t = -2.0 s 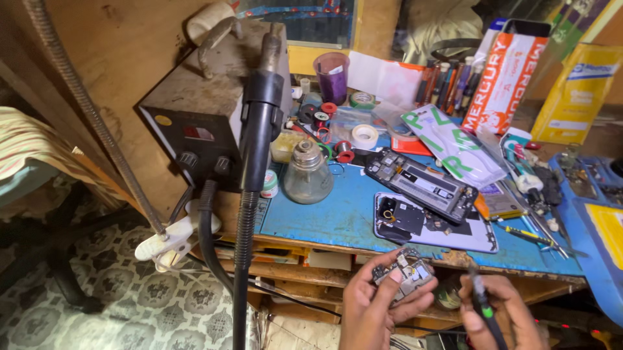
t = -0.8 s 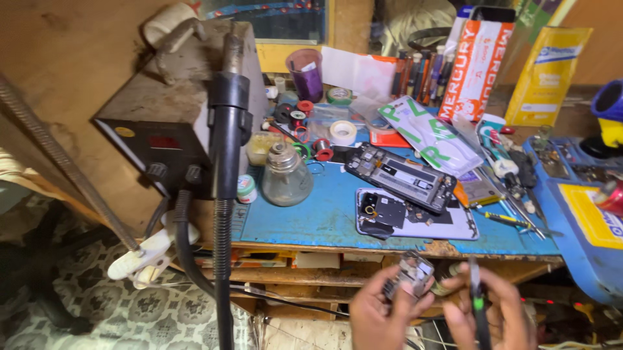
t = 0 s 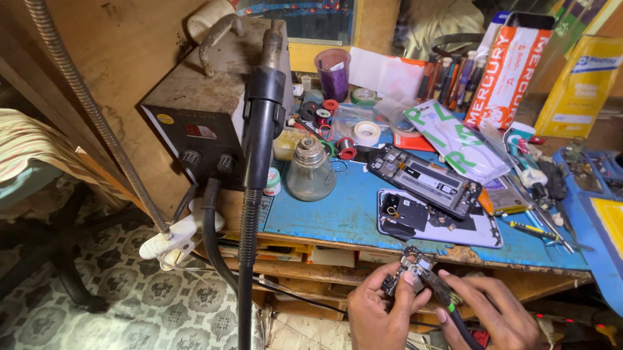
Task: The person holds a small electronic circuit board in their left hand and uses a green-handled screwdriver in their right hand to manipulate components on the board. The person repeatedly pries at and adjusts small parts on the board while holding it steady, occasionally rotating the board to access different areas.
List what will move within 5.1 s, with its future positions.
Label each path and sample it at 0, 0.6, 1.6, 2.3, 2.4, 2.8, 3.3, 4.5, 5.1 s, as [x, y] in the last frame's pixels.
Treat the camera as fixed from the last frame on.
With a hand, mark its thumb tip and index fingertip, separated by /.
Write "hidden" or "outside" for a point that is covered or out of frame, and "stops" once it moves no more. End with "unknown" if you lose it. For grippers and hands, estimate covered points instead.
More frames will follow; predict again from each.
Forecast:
small phone circuit board: [408, 268] [417, 275] [412, 269] [404, 263] [409, 265] [397, 262] [412, 268] [417, 271] [411, 267]
black and green handled cutting pliers: [450, 305] [452, 308] [464, 305] [450, 317] [450, 316] [460, 310] [452, 311] [453, 316] [447, 319]
left hand: [408, 274]/[413, 263] [421, 281]/[420, 269] [412, 278]/[409, 262] [397, 267]/[393, 238] [406, 267]/[408, 245] [401, 271]/[391, 241] [408, 279]/[410, 256] [416, 280]/[410, 263] [408, 275]/[417, 264]
right hand: [445, 308]/[447, 273] [450, 310]/[448, 279] [452, 308]/[468, 275] [442, 326]/[442, 293] [443, 325]/[443, 294] [453, 315]/[453, 283] [446, 321]/[445, 285] [448, 318]/[453, 293] [439, 318]/[446, 286]

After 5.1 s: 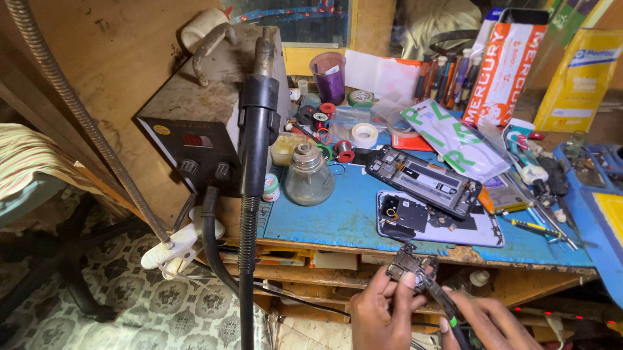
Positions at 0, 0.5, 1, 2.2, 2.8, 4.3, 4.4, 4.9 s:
small phone circuit board: [412, 267] [415, 268] [433, 280] [437, 285] [440, 287] [410, 276] [413, 279] [420, 282]
black and green handled cutting pliers: [452, 318] [503, 313] [504, 297] [499, 329] [496, 321] [454, 306] [454, 306] [460, 307]
left hand: [409, 275]/[417, 264] [404, 270]/[404, 243] [429, 288]/[415, 272] [436, 298]/[424, 275] [440, 299]/[430, 275] [415, 283]/[411, 262] [420, 286]/[415, 264] [429, 291]/[420, 262]
right hand: [444, 318]/[449, 285] [479, 326]/[482, 287] [474, 303]/[478, 276] [468, 305]/[489, 292] [465, 304]/[485, 289] [442, 311]/[455, 271] [443, 310]/[454, 269] [454, 308]/[465, 280]

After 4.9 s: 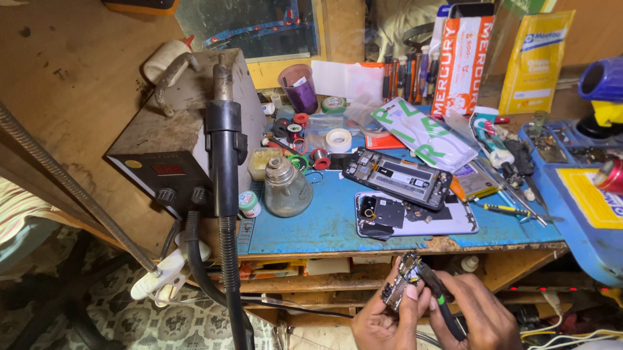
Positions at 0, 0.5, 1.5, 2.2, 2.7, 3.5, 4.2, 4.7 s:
small phone circuit board: [401, 279] [387, 274] [394, 275] [402, 280] [406, 280] [379, 267] [393, 274] [393, 272]
black and green handled cutting pliers: [440, 298] [469, 280] [434, 299] [439, 299] [444, 299] [452, 301] [441, 305] [453, 303]
left hand: [410, 287]/[400, 258] [390, 279]/[381, 257] [399, 280]/[397, 259] [408, 284]/[404, 260] [413, 287]/[407, 260] [376, 272]/[379, 251] [395, 281]/[392, 257] [392, 277]/[398, 267]
right hand: [435, 300]/[442, 272] [461, 274]/[483, 241] [426, 303]/[431, 259] [436, 300]/[440, 260] [442, 302]/[439, 264] [448, 311]/[453, 280] [439, 310]/[442, 269] [452, 314]/[450, 283]

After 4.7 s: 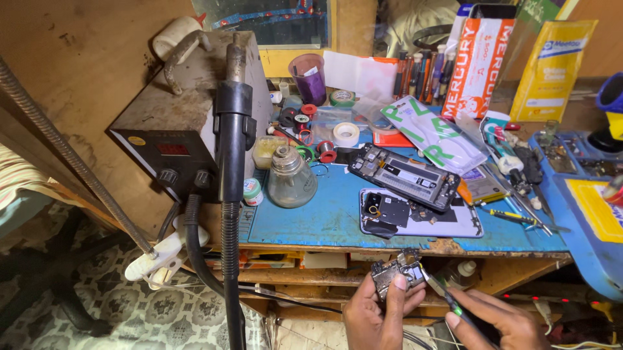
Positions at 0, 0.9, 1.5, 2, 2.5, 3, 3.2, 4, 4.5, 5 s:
small phone circuit board: [398, 272] [390, 266] [392, 265] [400, 268] [407, 271] [438, 286] [436, 286] [380, 266] [404, 276] [408, 282]
black and green handled cutting pliers: [455, 307] [463, 299] [444, 309] [444, 307] [478, 311] [480, 305] [478, 305] [460, 317] [451, 324] [455, 320]
left hand: [398, 278]/[404, 268] [383, 269]/[388, 248] [397, 274]/[387, 249] [402, 280]/[394, 252] [407, 282]/[398, 248] [438, 297]/[424, 260] [432, 297]/[421, 261] [377, 275]/[359, 241] [406, 288]/[382, 258] [411, 286]/[416, 263]
right hand: [453, 318]/[453, 288] [451, 308]/[457, 273] [440, 321]/[436, 275] [438, 314]/[436, 271] [445, 314]/[467, 284] [449, 305]/[472, 277] [447, 306]/[469, 282] unknown

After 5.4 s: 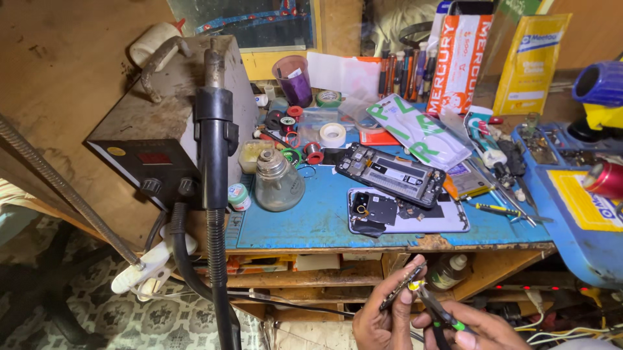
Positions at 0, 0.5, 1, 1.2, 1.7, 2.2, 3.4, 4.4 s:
small phone circuit board: [403, 286] [405, 286] [405, 284] [408, 286] [398, 280] [395, 274] [395, 268] [387, 265]
black and green handled cutting pliers: [445, 318] [447, 315] [451, 317] [455, 318] [477, 323] [469, 312] [446, 299] [441, 299]
left hand: [406, 289]/[408, 267] [409, 289]/[411, 266] [408, 289]/[410, 265] [409, 290]/[411, 264] [400, 285]/[400, 263] [384, 272]/[383, 256] [394, 274]/[387, 249] [385, 272]/[366, 238]
right hand: [455, 332]/[425, 317] [459, 329]/[435, 320] [453, 329]/[439, 323] [454, 325]/[450, 326] [471, 324]/[467, 315] [465, 327]/[464, 278] [447, 309]/[444, 273] [448, 313]/[445, 274]

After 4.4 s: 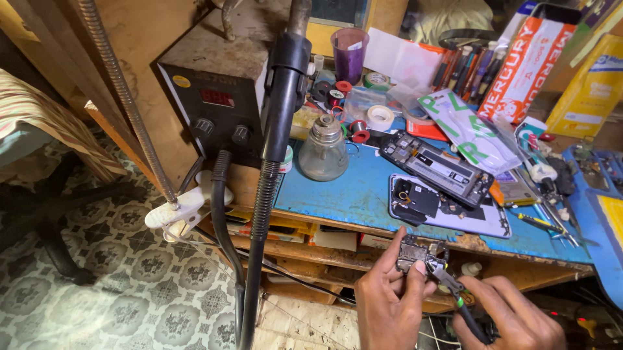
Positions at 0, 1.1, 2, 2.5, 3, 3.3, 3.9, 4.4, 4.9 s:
small phone circuit board: [422, 257] [412, 251] [425, 261] [425, 258] [424, 255] [415, 242] [425, 258] [457, 276] [449, 273]
black and green handled cutting pliers: [459, 300] [460, 305] [465, 301] [463, 300] [461, 298] [471, 295] [519, 322] [511, 327] [515, 308]
left hand: [419, 263]/[401, 227] [410, 263]/[400, 237] [424, 267]/[417, 238] [421, 261]/[423, 253] [418, 260]/[421, 251] [407, 256]/[413, 236] [427, 270]/[424, 246] [451, 294]/[450, 265] [440, 284]/[442, 267]
right hand: [464, 316]/[469, 277] [456, 314]/[461, 269] [470, 313]/[468, 271] [462, 309]/[467, 275] [459, 309]/[465, 273] [468, 304]/[479, 266] [464, 298]/[504, 291] [466, 290]/[510, 297] [454, 303]/[482, 322]

